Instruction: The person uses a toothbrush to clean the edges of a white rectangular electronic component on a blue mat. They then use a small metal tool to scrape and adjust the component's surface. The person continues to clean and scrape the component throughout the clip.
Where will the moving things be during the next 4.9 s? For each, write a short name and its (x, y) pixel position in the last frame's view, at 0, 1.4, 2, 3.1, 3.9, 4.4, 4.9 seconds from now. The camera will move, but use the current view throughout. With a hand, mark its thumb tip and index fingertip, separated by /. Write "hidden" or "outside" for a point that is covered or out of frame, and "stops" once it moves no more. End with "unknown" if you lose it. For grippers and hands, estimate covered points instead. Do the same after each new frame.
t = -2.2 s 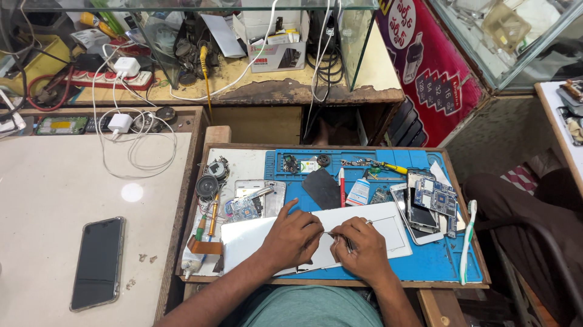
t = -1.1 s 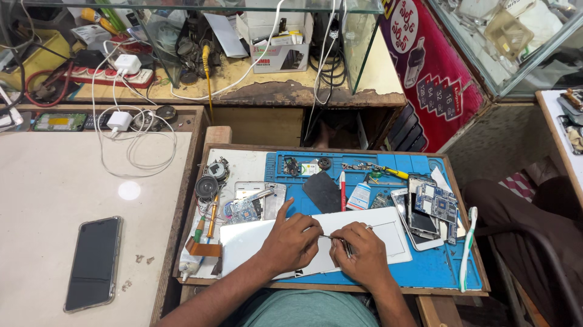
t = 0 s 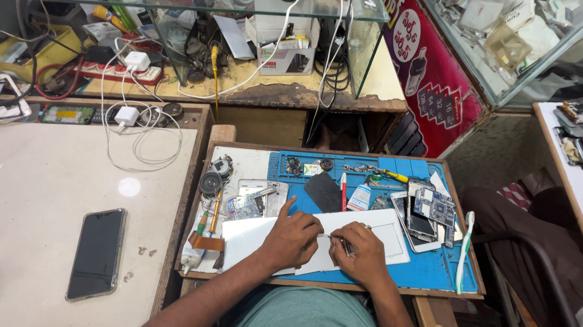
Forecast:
small thin metal tool: (345, 245) (343, 246) (342, 248) (341, 245) (347, 231) stops
left hand: (315, 240)/(319, 233) (321, 239)/(317, 233) (320, 240)/(318, 233) (319, 239)/(316, 232) (327, 238)/(325, 207) (332, 256)/(324, 207) (331, 273)/(328, 207)
right hand: (336, 241)/(333, 235) (333, 242)/(335, 239) (332, 243)/(335, 240) (331, 242)/(330, 237) (339, 231)/(339, 221) (337, 231)/(337, 221) (336, 233)/(335, 217)

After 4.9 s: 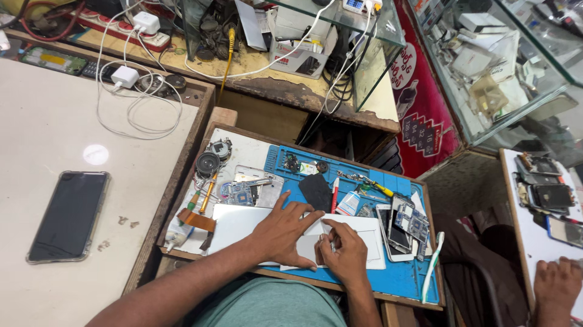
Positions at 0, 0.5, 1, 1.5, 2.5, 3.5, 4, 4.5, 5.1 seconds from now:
small thin metal tool: (332, 238) (336, 236) (340, 230) (350, 222) (356, 224) (357, 218) (357, 218) (348, 227) (355, 231)
white rectangular display panel: (298, 238) (297, 238) (298, 239) (299, 239) (299, 239) (298, 237) (297, 238) (293, 247) (297, 254)
left hand: (313, 274)/(320, 209) (309, 286)/(327, 207) (307, 293)/(326, 209) (311, 291)/(324, 208) (299, 280)/(306, 228) (301, 269)/(325, 226) (311, 252)/(338, 217) (291, 279)/(310, 238) (293, 283)/(312, 239)
right hand: (323, 236)/(324, 220) (328, 232)/(329, 218) (333, 227)/(334, 215) (346, 222)/(349, 210) (351, 223)/(353, 213) (355, 221)/(358, 210) (356, 222)/(359, 213) (347, 231)/(350, 222) (357, 235)/(361, 226)

